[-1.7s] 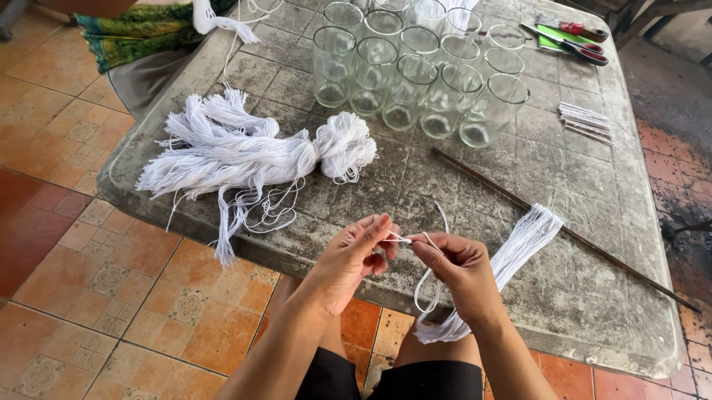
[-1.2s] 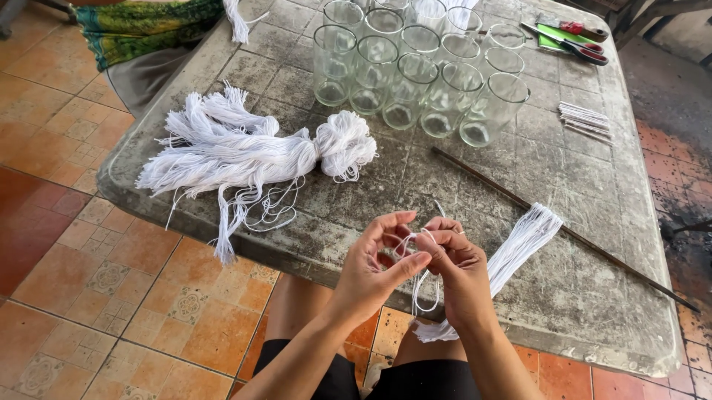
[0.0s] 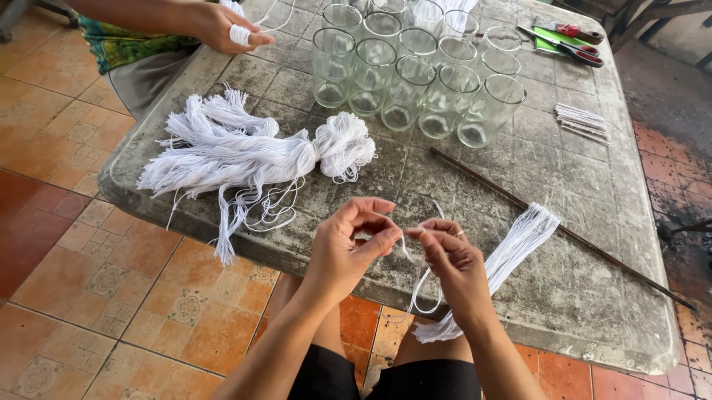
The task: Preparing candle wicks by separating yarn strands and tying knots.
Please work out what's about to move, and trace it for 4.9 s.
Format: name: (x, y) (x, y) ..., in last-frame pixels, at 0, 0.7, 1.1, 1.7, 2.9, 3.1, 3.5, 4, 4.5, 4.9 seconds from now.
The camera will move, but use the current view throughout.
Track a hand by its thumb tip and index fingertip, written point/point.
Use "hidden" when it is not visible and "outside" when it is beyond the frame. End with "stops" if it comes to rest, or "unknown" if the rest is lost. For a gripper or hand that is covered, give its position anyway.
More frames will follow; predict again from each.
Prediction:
knotted white wick strands: (423, 278) (426, 274) (425, 273) (426, 273) (421, 282) (422, 282) (425, 274) (410, 275) (425, 273) (437, 236)
left hand: (394, 232)/(391, 211) (399, 236)/(400, 199) (397, 239)/(401, 200) (393, 248)/(399, 213) (403, 236)/(403, 241) (399, 233)/(399, 237) (392, 244)/(391, 247) (400, 242)/(397, 247) (395, 253)/(403, 237) (401, 270)/(410, 291)
right hand: (421, 235)/(407, 236) (409, 242)/(413, 240) (399, 247)/(403, 237) (410, 241)/(412, 241) (405, 253)/(403, 241) (409, 243)/(408, 250) (418, 238)/(416, 244) (411, 244)/(406, 253) (430, 240)/(402, 239) (491, 207)/(445, 190)

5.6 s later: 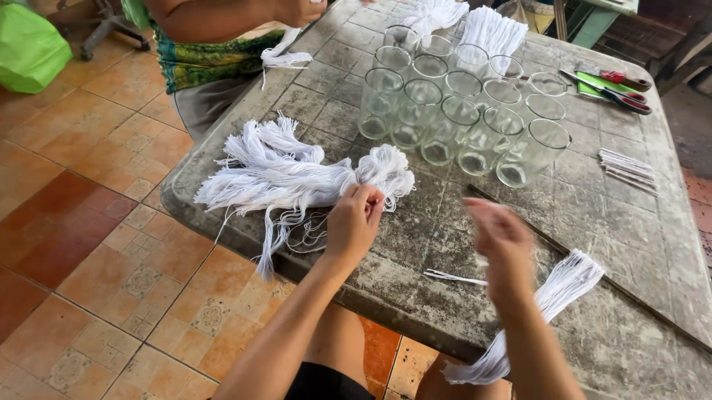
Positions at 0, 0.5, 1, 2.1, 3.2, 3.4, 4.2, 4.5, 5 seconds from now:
knotted white wick strands: (467, 280) (468, 279) (435, 275) (642, 318) (617, 333) (618, 333) (618, 332) (616, 335) (585, 224)
white yarn strand: hidden hidden hidden (546, 253) (506, 263) (503, 262) (501, 262) (480, 257) (510, 254)
left hand: (383, 206)/(380, 202) (366, 190)/(370, 186) (369, 190)/(373, 188) (423, 263)/(404, 273) (381, 242)/(377, 246) (375, 239)/(370, 242) (366, 252)/(363, 246) (339, 236)/(337, 230) (497, 248)/(497, 211)
right hand: (476, 211)/(469, 207) (383, 220)/(386, 202) (384, 199)/(385, 196) (695, 252)/(710, 256) (645, 277)/(658, 281) (646, 278)/(660, 281) (644, 282)/(656, 283) (626, 289)/(627, 290) (557, 242)/(550, 238)

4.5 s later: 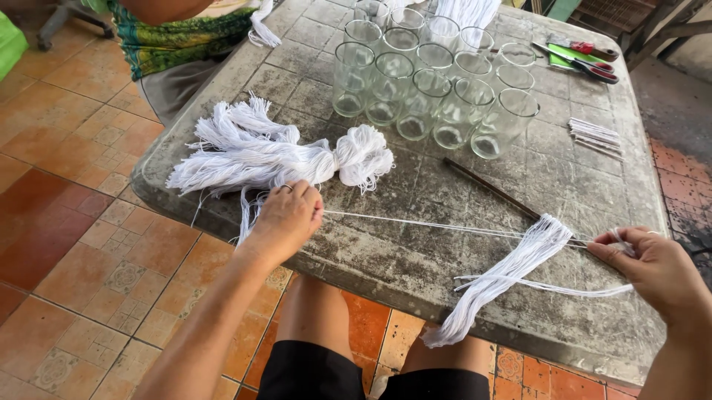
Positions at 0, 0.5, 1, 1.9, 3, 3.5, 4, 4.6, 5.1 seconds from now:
knotted white wick strands: (584, 293) (549, 186) (532, 218) (498, 227) (430, 285) (471, 264) (468, 258) (462, 273) (424, 282)
white yarn strand: (456, 228) (480, 220) (463, 191) (464, 160) (374, 252) (408, 201) (349, 177) (363, 232) (338, 223)
left hand: (317, 216)/(315, 210) (466, 213)/(465, 177) (443, 186)/(439, 172) (478, 194)/(466, 159) (413, 247)/(421, 234) (347, 208)/(357, 208) (237, 164)/(254, 154) (298, 163)/(281, 139) (428, 252)/(419, 241)
right hand: (593, 249)/(594, 251) (524, 205)/(518, 202) (497, 170)/(502, 168) (476, 159)/(479, 162) (432, 244)/(429, 231) (447, 207)/(452, 200) (442, 212)/(447, 208) (455, 215)/(450, 224) (443, 234)/(432, 235)

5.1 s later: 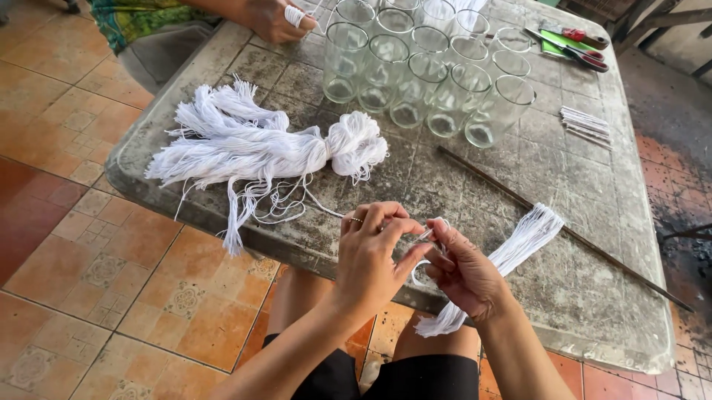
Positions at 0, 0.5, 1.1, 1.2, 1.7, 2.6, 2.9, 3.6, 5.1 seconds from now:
knotted white wick strands: (421, 272) (419, 277) (419, 279) (419, 279) (424, 278) (513, 219) (513, 192) (428, 269) (445, 244)
white yarn strand: (334, 213) (408, 238) (410, 235) (408, 233) (339, 228) (396, 192) (420, 229) (384, 221) (383, 237)
left hand: (427, 243)/(418, 232) (422, 239)/(413, 233) (407, 232)/(406, 239) (407, 234)/(405, 239) (416, 221)/(433, 201) (293, 182)/(291, 187) (344, 191)/(346, 188) (405, 232)/(413, 228) (441, 268)/(441, 267)
right hand: (440, 224)/(428, 225) (438, 222)/(428, 225) (437, 219)/(427, 221) (437, 219)/(427, 221) (429, 241)/(428, 249) (500, 209)/(513, 222) (467, 193)/(474, 181) (398, 222)/(387, 210) (433, 213)/(440, 213)

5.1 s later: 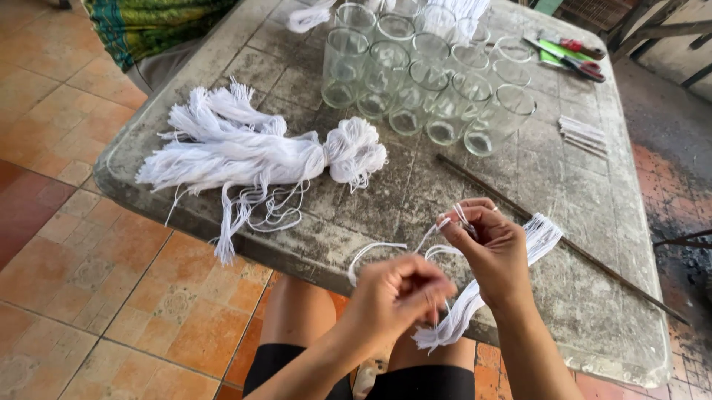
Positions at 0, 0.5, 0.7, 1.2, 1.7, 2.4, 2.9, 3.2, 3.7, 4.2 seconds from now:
knotted white wick strands: (447, 253) (433, 281) (433, 281) (433, 280) (435, 283) (437, 287) (441, 287) (442, 279) (441, 281) (481, 231)
white yarn strand: (384, 246) (423, 237) (418, 243) (408, 275) (413, 254) (411, 254) (415, 245) (406, 255) (416, 250) (467, 240)
left hand: (444, 279)/(443, 278) (421, 229)/(425, 218) (427, 238)/(432, 228) (416, 228)/(410, 232) (404, 224)/(408, 234) (414, 238)/(409, 248) (408, 248)/(403, 257) (414, 239)/(411, 248) (425, 232)/(417, 231) (425, 271)/(422, 296)
right hand: (436, 222)/(442, 222) (426, 239)/(432, 242) (428, 236)/(431, 238) (427, 240)/(424, 242) (424, 241)/(424, 243) (417, 247)/(419, 243) (423, 242)/(430, 239) (427, 240)/(417, 233) (431, 235)/(434, 254) (543, 178)/(533, 152)

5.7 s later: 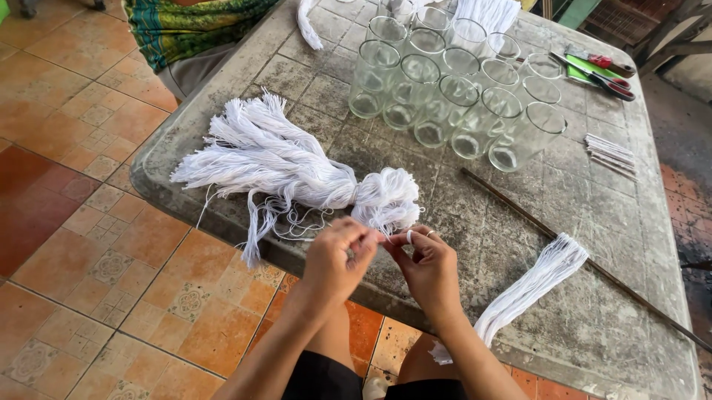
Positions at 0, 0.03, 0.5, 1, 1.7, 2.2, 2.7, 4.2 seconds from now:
knotted white wick strands: (412, 238) (412, 238) (461, 285) (536, 390) (547, 325) (551, 322) (554, 326) (580, 331)
white yarn strand: (385, 239) (384, 239) (464, 260) (465, 253) (465, 246) (455, 250) (458, 252) (470, 291)
left hand: (374, 235)/(379, 235) (370, 229)/(378, 227) (381, 231)/(391, 200) (404, 232)/(413, 195) (361, 242)/(362, 231) (348, 245)/(342, 241) (339, 243)/(334, 243) (413, 241)/(410, 227)
right hand: (386, 244)/(388, 242) (387, 244)/(389, 242) (530, 299)/(524, 289) outside/(667, 399) (580, 245)/(584, 251) (573, 240)/(578, 245) (585, 244)/(591, 246) (585, 259)/(580, 254)

